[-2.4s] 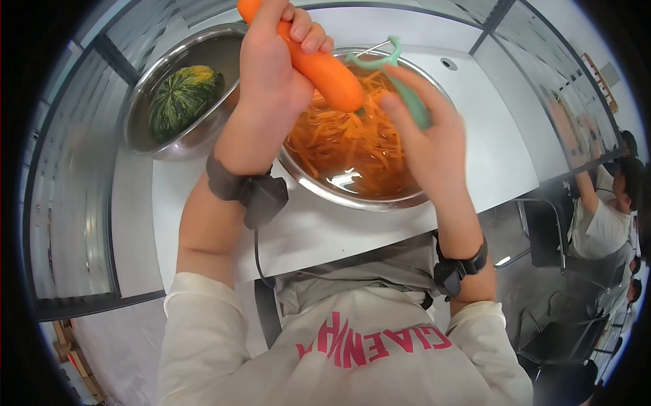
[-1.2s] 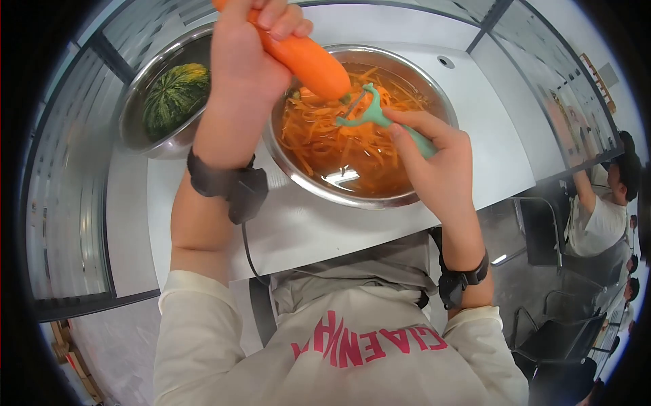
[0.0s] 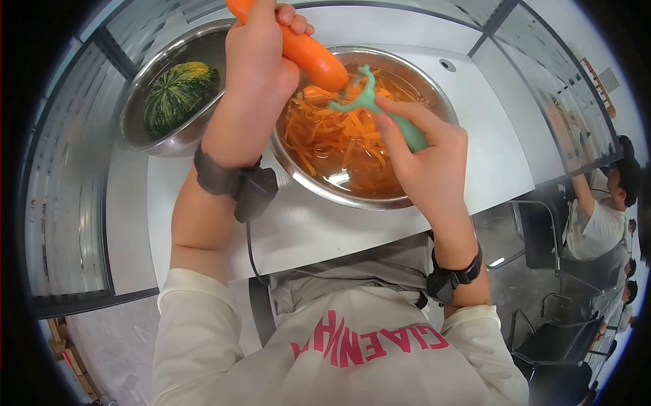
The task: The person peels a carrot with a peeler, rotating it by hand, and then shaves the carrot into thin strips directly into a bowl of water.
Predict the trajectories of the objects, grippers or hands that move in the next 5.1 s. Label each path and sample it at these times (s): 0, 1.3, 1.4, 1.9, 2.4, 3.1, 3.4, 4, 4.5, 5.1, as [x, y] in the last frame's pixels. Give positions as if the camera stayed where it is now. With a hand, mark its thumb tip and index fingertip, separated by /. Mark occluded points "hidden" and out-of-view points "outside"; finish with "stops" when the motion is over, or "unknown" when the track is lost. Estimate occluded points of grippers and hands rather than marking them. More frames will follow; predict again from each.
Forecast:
orange carrot: [287, 38] [290, 44] [291, 44] [299, 48] [295, 47] [305, 52] [308, 52] [299, 48] [299, 46] [307, 54]
mint green peeler: [377, 110] [405, 112] [408, 113] [401, 119] [412, 102] [386, 93] [375, 91] [390, 113] [420, 98] [387, 94]
right hand: [383, 119]/[381, 105] [416, 129]/[406, 114] [418, 130]/[406, 115] [423, 118]/[403, 114] [430, 112]/[415, 95] [396, 108]/[394, 89] [381, 106]/[381, 88] [397, 126]/[394, 107] [425, 118]/[429, 98] [393, 109]/[392, 92]

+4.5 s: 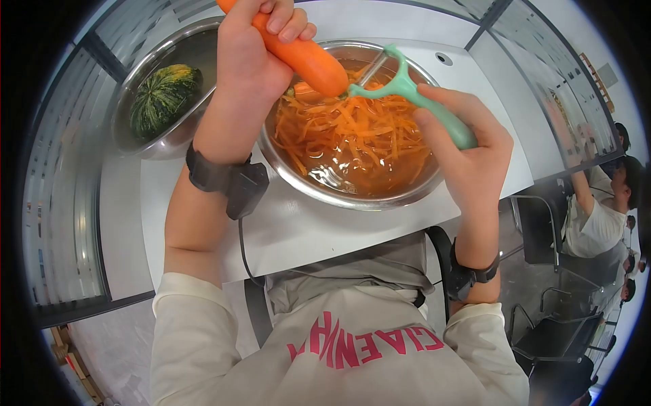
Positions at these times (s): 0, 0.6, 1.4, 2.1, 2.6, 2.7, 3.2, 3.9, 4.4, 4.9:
orange carrot: [285, 43] [292, 50] [279, 42] [292, 50] [267, 42] [267, 43] [288, 52] [270, 43] [282, 57] [272, 54]
mint green peeler: [414, 93] [379, 90] [395, 123] [397, 87] [393, 112] [404, 106] [378, 94] [406, 112] [388, 92] [389, 119]
left hand: outside/[256, 14] outside/[267, 19] outside/[241, 13] outside/[262, 24] outside/[221, 16] outside/[226, 15] outside/[258, 28] outside/[223, 18] outside/[245, 30] outside/[230, 27]
right hand: [419, 115]/[423, 93] [384, 106]/[384, 88] [404, 133]/[403, 118] [408, 97]/[404, 82] [399, 121]/[398, 106] [411, 117]/[409, 103] [387, 111]/[384, 91] [415, 132]/[412, 115] [403, 108]/[398, 91] [400, 129]/[397, 113]

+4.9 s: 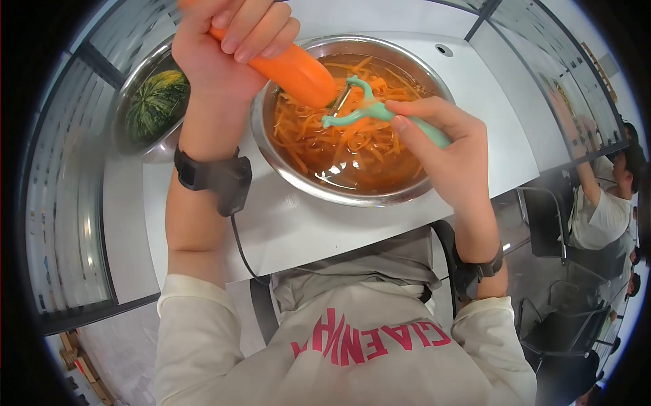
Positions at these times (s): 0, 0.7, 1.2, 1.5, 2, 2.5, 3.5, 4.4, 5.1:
orange carrot: [260, 53] [277, 54] [296, 49] [287, 48] [293, 49] [287, 47] [280, 44] [263, 42] [287, 47]
mint green peeler: [387, 113] [398, 84] [373, 75] [409, 77] [370, 96] [368, 103] [393, 102] [396, 115] [369, 90]
left hand: outside/[216, 30] outside/[248, 5] outside/[282, 9] outside/[266, 9] outside/[283, 9] outside/[274, 7] outside/[260, 14] outside/[240, 17] outside/[277, 19]
right hand: [398, 123]/[394, 107] [398, 109]/[386, 88] [334, 109]/[356, 83] [413, 100]/[413, 77] [382, 116]/[372, 86] [382, 119]/[372, 91] [409, 121]/[403, 98] [402, 130]/[398, 111] [379, 105]/[372, 85]

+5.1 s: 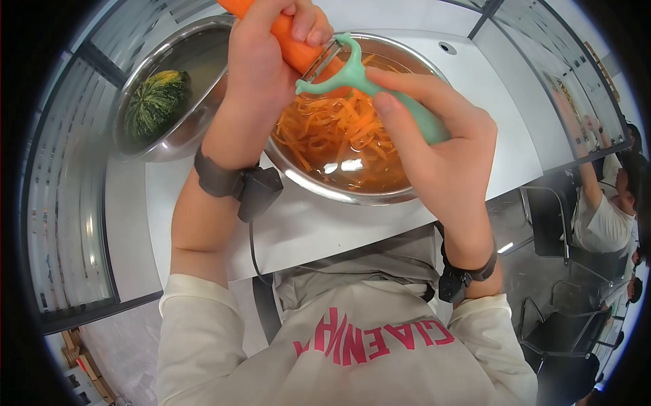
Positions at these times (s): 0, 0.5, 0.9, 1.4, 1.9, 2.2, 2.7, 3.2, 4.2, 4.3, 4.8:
orange carrot: [290, 44] [271, 37] [295, 35] [293, 47] [289, 43] [278, 39] [280, 43] [279, 44] [285, 48] [289, 49] [293, 54]
mint green peeler: [373, 87] [406, 96] [418, 90] [376, 91] [381, 108] [393, 120] [404, 99] [374, 95] [424, 91] [407, 93] [384, 96]
left hand: outside/[280, 16] outside outside outside/[275, 1] outside/[269, 2] outside outside/[253, 1] outside/[257, 7] outside/[257, 8] outside/[261, 10] outside/[262, 16]
right hand: [383, 103]/[377, 83] [419, 118]/[409, 98] [425, 110]/[421, 87] [388, 107]/[382, 84] [388, 124]/[383, 102] [398, 133]/[396, 115] [415, 120]/[412, 97] [383, 109]/[378, 89] [430, 107]/[427, 88] [422, 107]/[416, 88] [396, 111]/[388, 89]

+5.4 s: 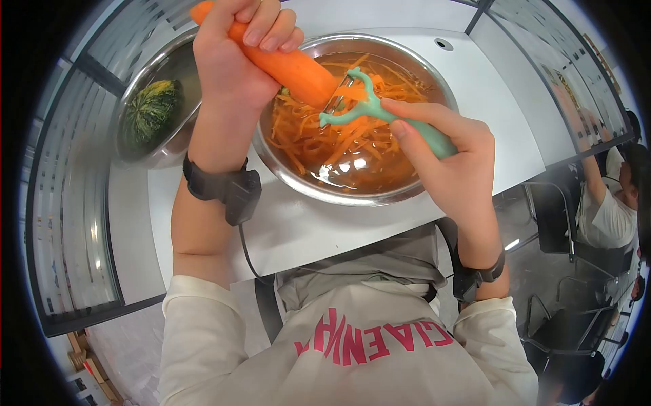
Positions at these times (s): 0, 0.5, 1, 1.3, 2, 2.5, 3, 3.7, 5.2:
orange carrot: [271, 58] [253, 54] [260, 56] [254, 58] [246, 58] [261, 65] [239, 58] [262, 63] [257, 44]
mint green peeler: [388, 114] [412, 93] [363, 82] [362, 87] [406, 91] [367, 82] [380, 115] [390, 88] [370, 112]
left hand: outside/[236, 23] outside/[219, 14] outside/[227, 16] outside/[223, 19] outside/[202, 18] outside/[220, 29] outside/[189, 26] outside/[220, 29] outside/[221, 5]
right hand: [399, 128]/[390, 108] [425, 115]/[416, 92] [388, 96]/[372, 74] [382, 100]/[369, 82] [429, 112]/[414, 89] [391, 86]/[373, 70] [393, 117]/[386, 105] [400, 119]/[381, 103] [382, 133]/[377, 106]

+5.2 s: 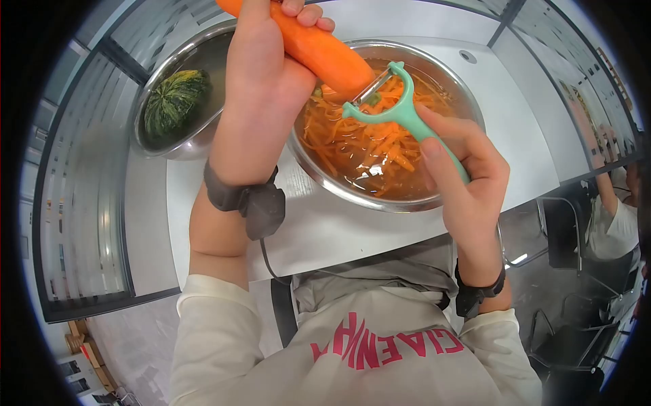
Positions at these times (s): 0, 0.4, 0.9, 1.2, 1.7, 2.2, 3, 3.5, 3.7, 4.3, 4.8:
orange carrot: [304, 43] [310, 46] [309, 47] [317, 42] [331, 41] [347, 41] [370, 44] [362, 34] [363, 38] [373, 45] [379, 47]
mint green peeler: [414, 122] [416, 124] [414, 121] [415, 120] [417, 112] [415, 105] [419, 83] [412, 69] [410, 66] [411, 50] [410, 28]
left hand: outside outside/[275, 2] outside/[279, 2] outside/[291, 2] outside outside outside outside outside [336, 3]/[365, 5] [358, 3]/[374, 13]
right hand: [424, 143]/[420, 116] [428, 149]/[424, 119] [426, 142]/[420, 114] [425, 141]/[420, 114] [429, 131]/[421, 105] [426, 127]/[420, 99] [436, 107]/[427, 81] [422, 85]/[418, 64] [417, 80]/[414, 62] [422, 66]/[415, 52] [422, 45]/[414, 35]

